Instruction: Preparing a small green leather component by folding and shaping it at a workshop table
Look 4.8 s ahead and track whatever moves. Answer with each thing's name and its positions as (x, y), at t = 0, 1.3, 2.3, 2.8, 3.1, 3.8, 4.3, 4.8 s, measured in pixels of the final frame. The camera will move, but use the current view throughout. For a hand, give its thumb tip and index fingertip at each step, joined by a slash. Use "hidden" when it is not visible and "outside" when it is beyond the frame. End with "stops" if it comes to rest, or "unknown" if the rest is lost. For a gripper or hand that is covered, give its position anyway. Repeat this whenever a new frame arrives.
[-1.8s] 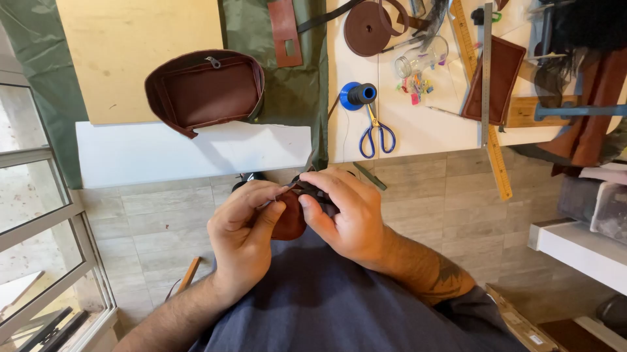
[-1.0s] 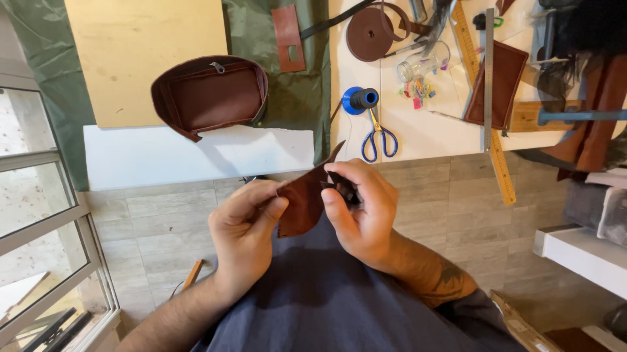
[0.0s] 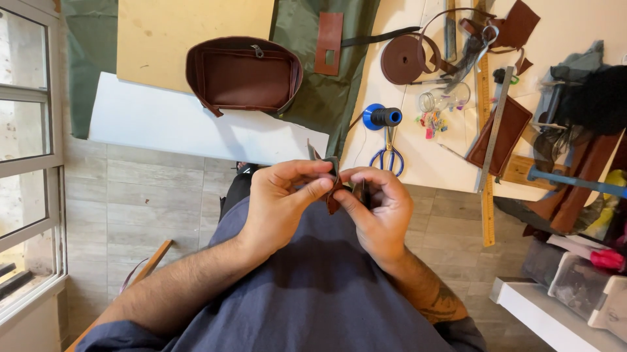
brown leather piece with green lining: (331, 184) (335, 187) (337, 182) (335, 182) (347, 185) (333, 229) (342, 225) (348, 227)
black thread snips: (363, 194) (382, 199) (359, 211) (371, 213) (372, 217) (361, 247) (367, 245) (370, 231)
left hand: (333, 181)/(329, 166) (308, 176)/(314, 174) (328, 194)/(336, 150) (313, 176)/(326, 150) (336, 195)/(342, 151) (334, 238)/(337, 227) (339, 234)/(343, 229) (347, 233)/(353, 221)
right hand: (333, 191)/(352, 180) (358, 188)/(366, 185) (340, 199)/(341, 201) (347, 196)/(349, 204) (344, 197)/(351, 204) (344, 253)/(340, 243) (357, 241)/(362, 249) (362, 237)/(369, 236)

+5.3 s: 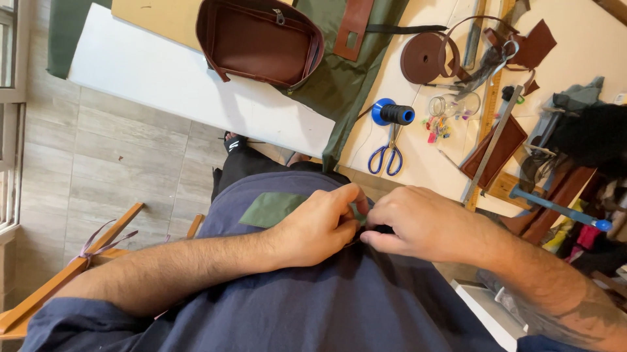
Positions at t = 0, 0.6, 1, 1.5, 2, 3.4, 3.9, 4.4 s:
brown leather piece with green lining: (357, 215) (360, 210) (360, 206) (360, 205) (356, 188) (357, 185) (366, 180) (376, 187)
black thread snips: (379, 229) (382, 222) (382, 218) (381, 218) (402, 200) (374, 209) (380, 210) (415, 184)
left hand: (353, 224)/(364, 212) (357, 219)/(365, 206) (359, 216)/(368, 201) (359, 216)/(368, 204) (350, 196)/(357, 182) (354, 186)/(369, 163) (353, 163)/(358, 164) (369, 187)/(350, 193)
right hand: (367, 232)/(379, 236) (369, 227)/(380, 230) (370, 223)/(381, 229) (370, 224)/(376, 229) (371, 209)/(381, 199) (349, 198)/(364, 208) (359, 198)/(369, 209) (389, 183)/(404, 186)

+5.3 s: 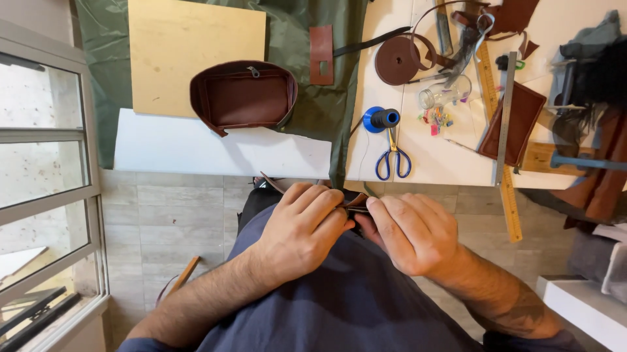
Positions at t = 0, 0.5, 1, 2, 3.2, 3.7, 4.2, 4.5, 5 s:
brown leather piece with green lining: (351, 201) (350, 208) (353, 213) (358, 220) (353, 210) (359, 213) (352, 205) (350, 201) (349, 201)
black thread snips: (361, 209) (359, 214) (361, 218) (395, 203) (361, 211) (397, 204) (406, 189) (362, 200) (357, 200)
left hand: (352, 221)/(339, 219) (348, 229)/(340, 227) (353, 232)/(342, 231) (352, 214)/(333, 224) (349, 219)/(340, 224) (349, 217)/(340, 222) (340, 207)/(324, 219) stops
right hand: (365, 211)/(371, 202) (364, 215)/(369, 209) (364, 219)/(371, 214) (357, 211)/(374, 195) (366, 213)/(370, 207) (362, 209)/(384, 191) (371, 191)/(390, 177) (357, 199)/(364, 183) (358, 201)/(362, 190)

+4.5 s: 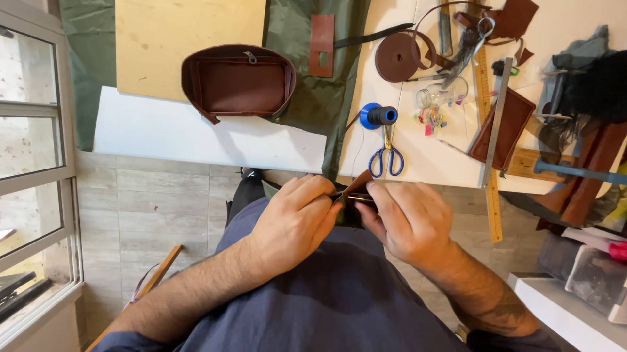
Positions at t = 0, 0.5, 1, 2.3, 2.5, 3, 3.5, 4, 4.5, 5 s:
black thread snips: (363, 199) (358, 199) (361, 201) (390, 202) (362, 197) (357, 191) (389, 180) (395, 187) (383, 178) (360, 194)
right hand: (359, 198)/(367, 182) (360, 200)/(364, 189) (364, 204)/(370, 194) (372, 210)/(382, 180) (358, 202)/(368, 184) (358, 191)/(366, 179) (369, 177)/(385, 167) (359, 180)/(384, 194) (361, 165)/(371, 167) (362, 198)/(369, 185)

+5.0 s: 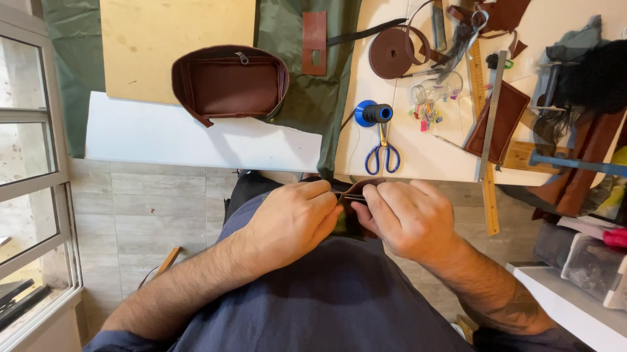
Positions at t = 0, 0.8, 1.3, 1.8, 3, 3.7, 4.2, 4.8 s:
brown leather piece with green lining: (349, 203) (359, 220) (340, 232) (343, 212) (338, 219) (350, 231) (336, 226) (340, 215)
black thread snips: (358, 198) (396, 200) (380, 215) (376, 185) (345, 211) (381, 202) (369, 200) (382, 189)
left hand: (339, 207)/(324, 216) (343, 220)/(327, 227) (333, 217)/(317, 216) (331, 211)/(310, 219) (331, 220)/(315, 229) (338, 223)/(323, 230) (333, 217)/(314, 223) (329, 209)/(313, 215)
right hand: (359, 202)/(366, 189) (354, 211)/(383, 194) (344, 215)/(373, 223) (350, 183)/(369, 184) (348, 216)/(356, 206) (350, 201)/(365, 201) (339, 201)/(344, 194) (346, 192)/(375, 197)

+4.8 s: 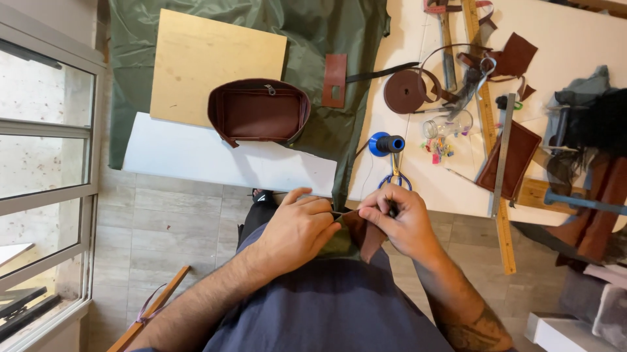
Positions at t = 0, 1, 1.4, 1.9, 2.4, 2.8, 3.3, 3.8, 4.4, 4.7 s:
brown leather piece with green lining: (351, 231) (340, 233) (342, 233) (346, 230) (338, 235) (335, 226) (332, 228) (336, 229) (350, 226) (338, 238)
black thread snips: (391, 208) (345, 220) (344, 220) (383, 205) (370, 214) (370, 210) (343, 214) (345, 214) (385, 201) (367, 215)
left hand: (340, 225)/(325, 230) (335, 230)/(322, 236) (335, 230)/(323, 237) (329, 226)/(318, 234) (326, 215)/(311, 227) (329, 215)/(310, 224) (330, 216)/(312, 225) (334, 218)/(317, 227) (341, 218)/(326, 222) (333, 220)/(318, 217)
right hand: (357, 209)/(384, 215) (349, 224)/(355, 216) (351, 220)/(356, 220) (358, 203)/(375, 210) (345, 214)/(349, 214) (355, 210)/(370, 197) (342, 219)/(353, 212) (344, 218)/(356, 213) (360, 195)/(374, 203) (337, 210)/(357, 220)

